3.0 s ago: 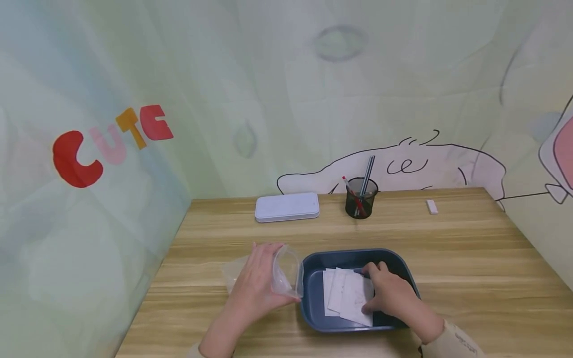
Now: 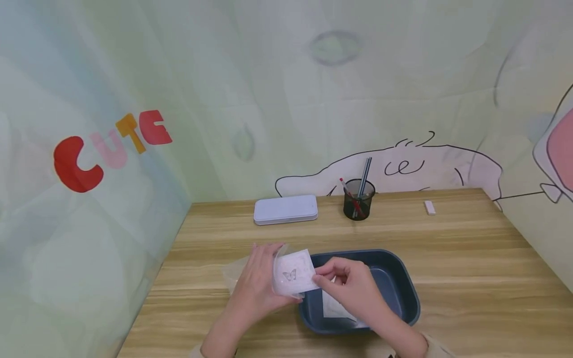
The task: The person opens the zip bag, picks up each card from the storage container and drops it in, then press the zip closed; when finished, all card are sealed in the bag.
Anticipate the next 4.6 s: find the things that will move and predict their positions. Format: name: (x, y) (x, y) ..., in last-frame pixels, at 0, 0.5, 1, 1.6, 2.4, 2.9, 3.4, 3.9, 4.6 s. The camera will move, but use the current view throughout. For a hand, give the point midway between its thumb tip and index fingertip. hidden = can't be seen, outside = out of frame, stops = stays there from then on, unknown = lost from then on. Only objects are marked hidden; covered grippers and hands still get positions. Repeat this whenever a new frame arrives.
white butterfly card: (292, 273) (284, 277) (282, 280) hidden hidden hidden hidden hidden hidden
white butterfly card: (337, 303) (337, 303) (337, 303) (337, 303) (343, 292) (345, 288) (344, 289) (337, 260) (304, 264)
right hand: (303, 275) (284, 280) (279, 280) (340, 280) (342, 285) (346, 280) (347, 274) (351, 256) (329, 260)

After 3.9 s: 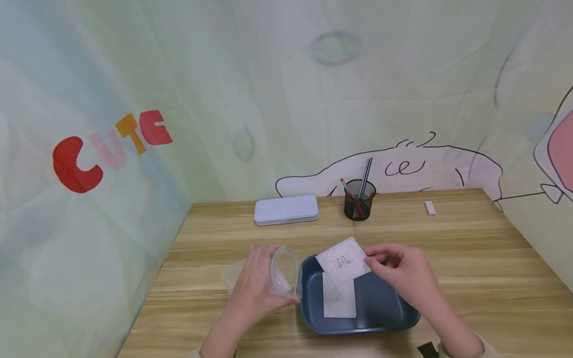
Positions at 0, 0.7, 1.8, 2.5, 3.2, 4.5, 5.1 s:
white butterfly card: (343, 262) (311, 267) (295, 279) (284, 281) hidden hidden hidden
right hand: (353, 257) (331, 260) (303, 269) (282, 279) (300, 269) (333, 292) (336, 284)

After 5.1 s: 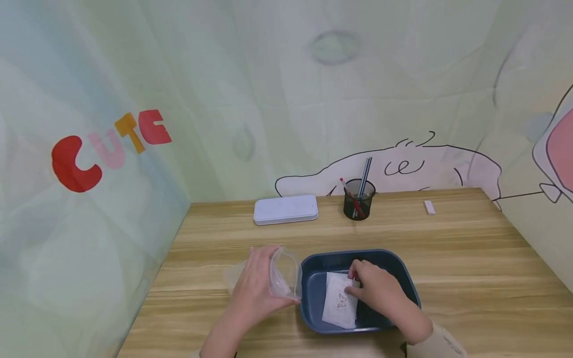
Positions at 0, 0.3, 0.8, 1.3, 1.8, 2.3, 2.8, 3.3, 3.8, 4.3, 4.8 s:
white butterfly card: (341, 300) (342, 300) (334, 263) (324, 255) (309, 268) (299, 272) (288, 276) (287, 280) hidden hidden hidden
right hand: (336, 283) (339, 280) (346, 258) (341, 258) (326, 268) (312, 274) (296, 279) (282, 283) (298, 271) (338, 282) (332, 287)

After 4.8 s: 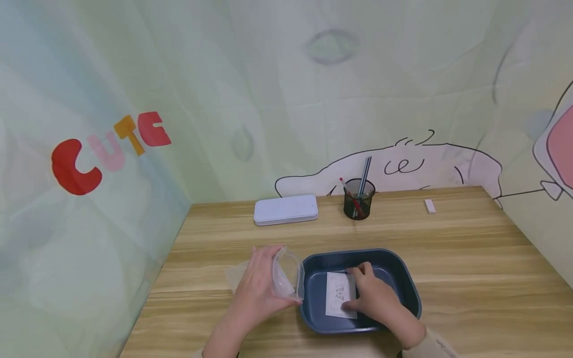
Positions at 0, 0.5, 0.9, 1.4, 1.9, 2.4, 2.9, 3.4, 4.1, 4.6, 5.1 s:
clear plastic zip bag: (269, 276) (268, 277) (268, 276) (268, 277) (268, 277) (267, 277) (268, 277) (269, 276) (271, 276) (273, 267) (294, 268)
white butterfly card: (340, 294) (342, 296) (344, 298) (344, 296) (335, 262) (313, 274) (302, 283) (293, 288) (280, 287) hidden hidden
left hand: (281, 273) (280, 274) (279, 273) (279, 273) (279, 274) (278, 273) (279, 272) (281, 273) (285, 272) (283, 259) (282, 248)
right hand: (333, 287) (332, 288) (334, 284) (336, 273) (340, 252) (328, 266) (318, 272) (295, 274) (275, 280) (284, 264) (295, 251)

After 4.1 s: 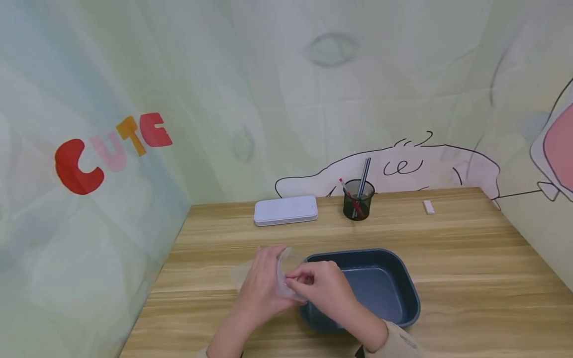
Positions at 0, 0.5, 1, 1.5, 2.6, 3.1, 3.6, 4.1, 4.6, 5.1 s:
clear plastic zip bag: (271, 275) (274, 266) (294, 267) (326, 282) (328, 275) (324, 273) (323, 272) (323, 269) (322, 271) (290, 273)
left hand: (285, 272) (283, 258) (283, 247) (293, 241) (313, 247) (304, 246) (284, 246) (274, 244) (273, 243) (245, 230)
right hand: (275, 279) (284, 263) (295, 250) (320, 237) (319, 245) (325, 243) (342, 240) (347, 239) (344, 237) (305, 264)

